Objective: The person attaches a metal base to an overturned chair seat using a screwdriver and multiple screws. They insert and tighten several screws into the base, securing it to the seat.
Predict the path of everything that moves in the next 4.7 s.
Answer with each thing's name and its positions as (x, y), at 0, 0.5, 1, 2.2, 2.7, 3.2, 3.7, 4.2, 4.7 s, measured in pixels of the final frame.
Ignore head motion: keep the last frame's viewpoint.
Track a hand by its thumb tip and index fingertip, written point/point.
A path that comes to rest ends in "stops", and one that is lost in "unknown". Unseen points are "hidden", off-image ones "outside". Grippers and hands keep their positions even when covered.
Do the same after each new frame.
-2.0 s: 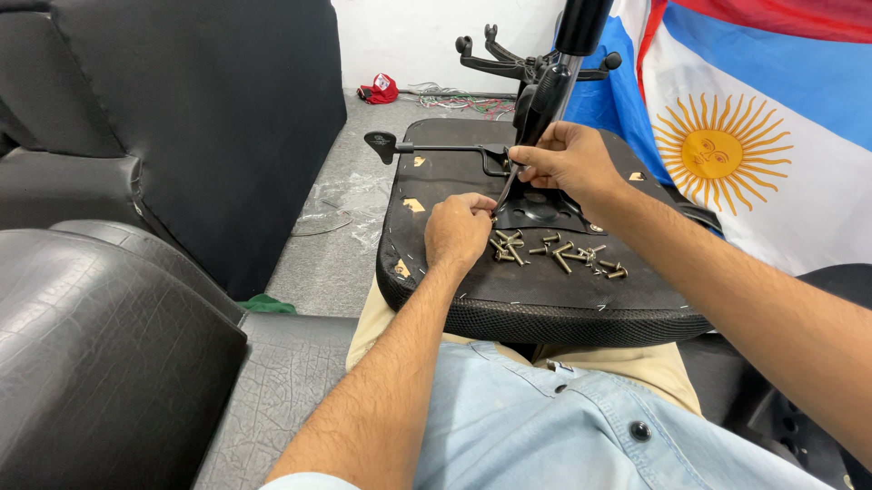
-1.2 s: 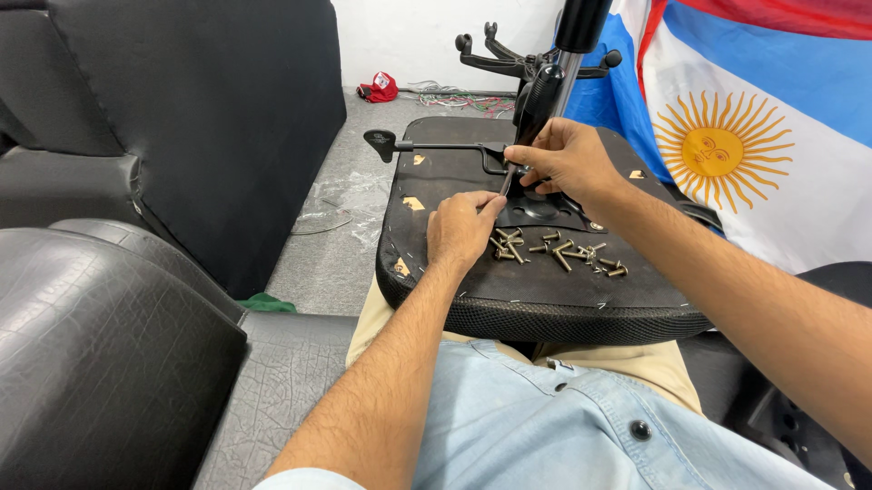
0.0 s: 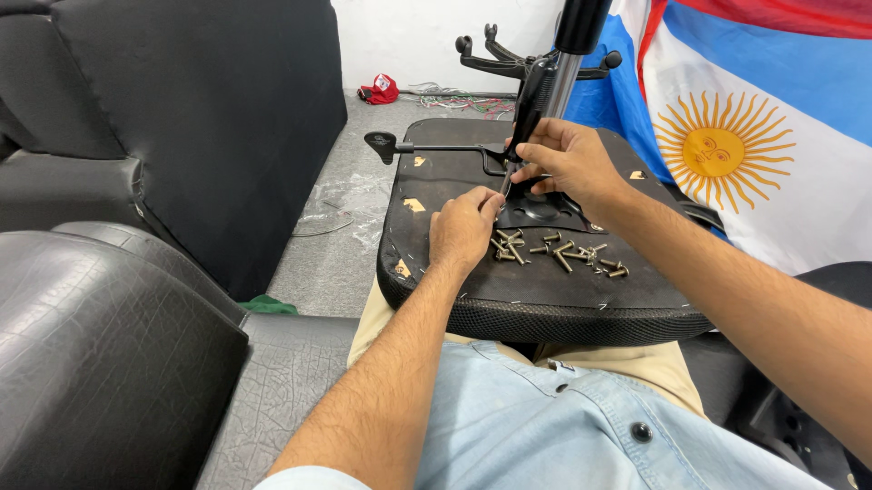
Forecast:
right hand: (519, 148)/(514, 139) (511, 153)/(538, 157) (510, 159)/(518, 152) (513, 161)/(515, 156) (517, 167)/(507, 144) (513, 161)/(529, 157) (510, 167)/(511, 150) (508, 170)/(518, 163) (519, 163)/(510, 142)

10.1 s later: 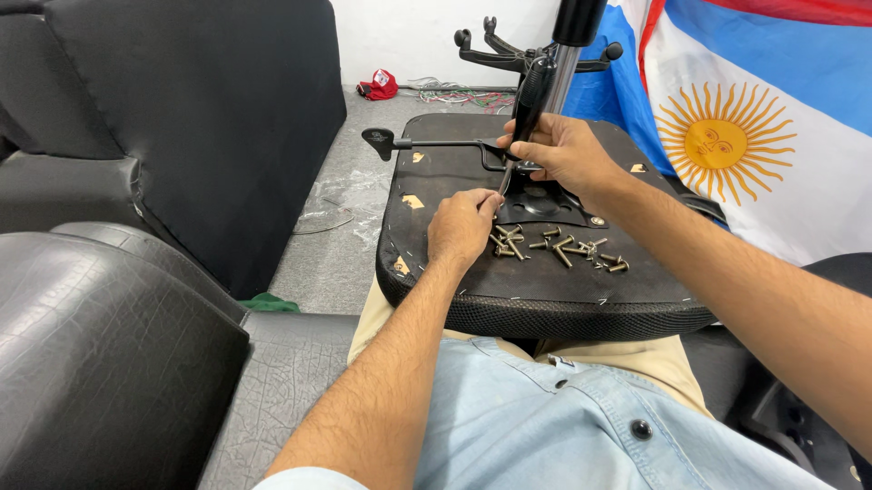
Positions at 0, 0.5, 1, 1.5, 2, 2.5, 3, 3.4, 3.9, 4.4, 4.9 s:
black-handled screwdriver: (522, 132) (520, 134) (521, 133) (520, 134) (643, 114) (609, 222) (598, 228) (616, 230) stops
left hand: (498, 197)/(497, 202) (497, 201)/(497, 205) (496, 202)/(497, 205) (497, 203)/(497, 205) (516, 224)/(511, 213) (511, 229)/(521, 225) (506, 220)/(516, 206) (503, 213)/(506, 203) (501, 212)/(495, 203) stops
right hand: (514, 148)/(508, 131) (509, 150)/(509, 141) (507, 151)/(512, 144) (506, 155)/(525, 152) (625, 112)/(623, 114) (585, 232)/(585, 209) (581, 229)/(579, 206) (532, 238)/(530, 215) (516, 242)/(520, 234) (515, 244)/(515, 234) (517, 242)/(526, 236)

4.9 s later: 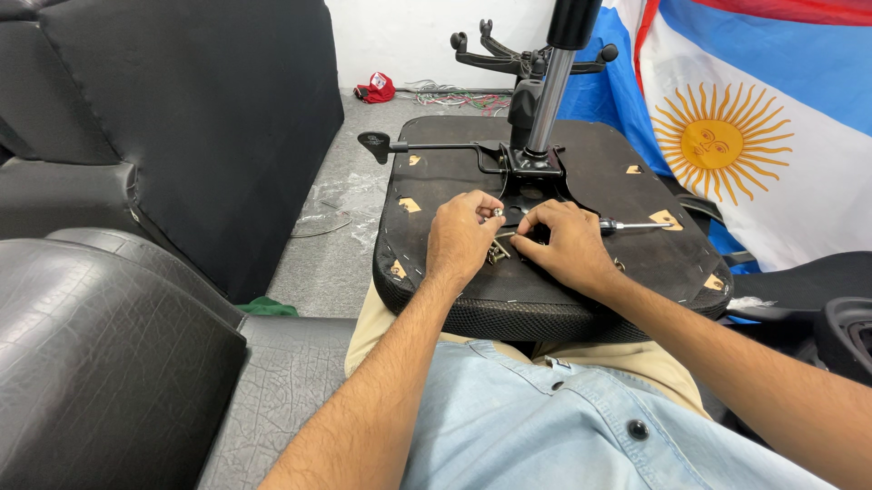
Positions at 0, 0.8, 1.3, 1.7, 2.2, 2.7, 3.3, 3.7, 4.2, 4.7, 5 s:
small metal washer: (499, 212) (519, 221) (526, 215) (525, 221) (519, 218) stops
left hand: (500, 218)/(496, 210) (521, 233)/(519, 219) (523, 223)/(517, 219) (508, 215)/(509, 206) (514, 220)/(513, 211) (511, 216)/(512, 213) (509, 214)/(511, 221) (509, 214)/(510, 220) (509, 214)/(512, 218) (517, 230)/(520, 215) (513, 226)/(518, 214)
right hand: (517, 245)/(526, 238) (532, 221)/(529, 212) (539, 218)/(536, 212) (537, 224)/(534, 222) (529, 227)/(528, 222) stops

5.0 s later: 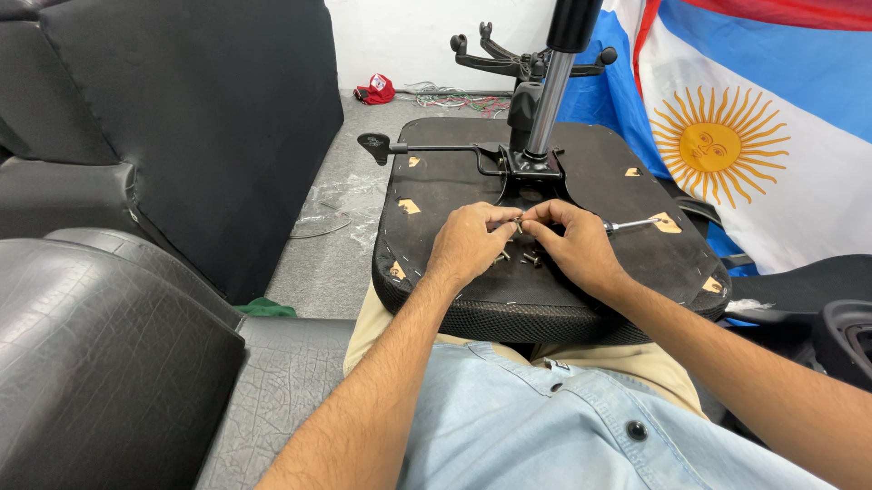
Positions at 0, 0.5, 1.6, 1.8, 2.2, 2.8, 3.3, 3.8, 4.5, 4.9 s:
brass-colored screw: (519, 222) (520, 223) (519, 228) (519, 227) (522, 227) (620, 120) (628, 98) hidden hidden hidden
left hand: (513, 226)/(518, 214) (513, 225)/(513, 213) (515, 222)/(512, 225) (516, 222)/(514, 223) (520, 229)/(513, 222) (525, 190)/(516, 199) (538, 230)/(535, 232) (529, 191)/(525, 198) (527, 196)/(523, 206) (525, 198)/(521, 207)
right hand: (527, 226)/(527, 221) (529, 228)/(525, 222) (526, 232)/(521, 218) (525, 232)/(520, 218) (523, 234)/(521, 220) (628, 121)/(630, 115) (635, 94)/(638, 87) (627, 103)/(632, 97) (622, 112)/(623, 103) (618, 116)/(624, 109)

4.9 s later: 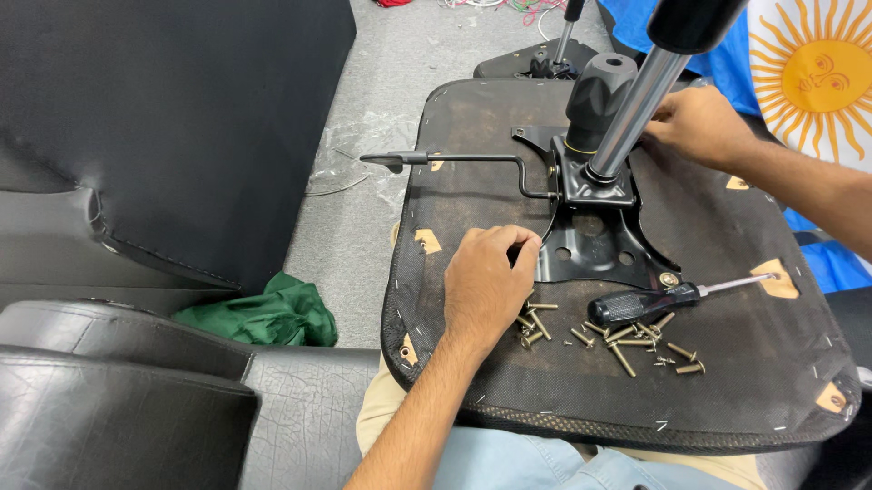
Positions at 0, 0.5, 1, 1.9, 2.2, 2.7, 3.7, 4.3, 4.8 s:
left hand: (536, 241)/(531, 247) (533, 239)/(531, 243) (537, 207)/(535, 208) (531, 200)/(528, 202) (531, 196)/(529, 197) (529, 189)/(528, 192) (527, 181)/(526, 183) (529, 183)/(526, 183) (533, 194)/(521, 188)
right hand: (641, 126)/(647, 117) (635, 129)/(637, 121) (619, 125)/(626, 119) (619, 115)/(624, 110) (623, 113)/(624, 107) (621, 109)/(618, 101) (616, 94)/(628, 91) (616, 103)/(617, 95) (606, 132)/(601, 121)

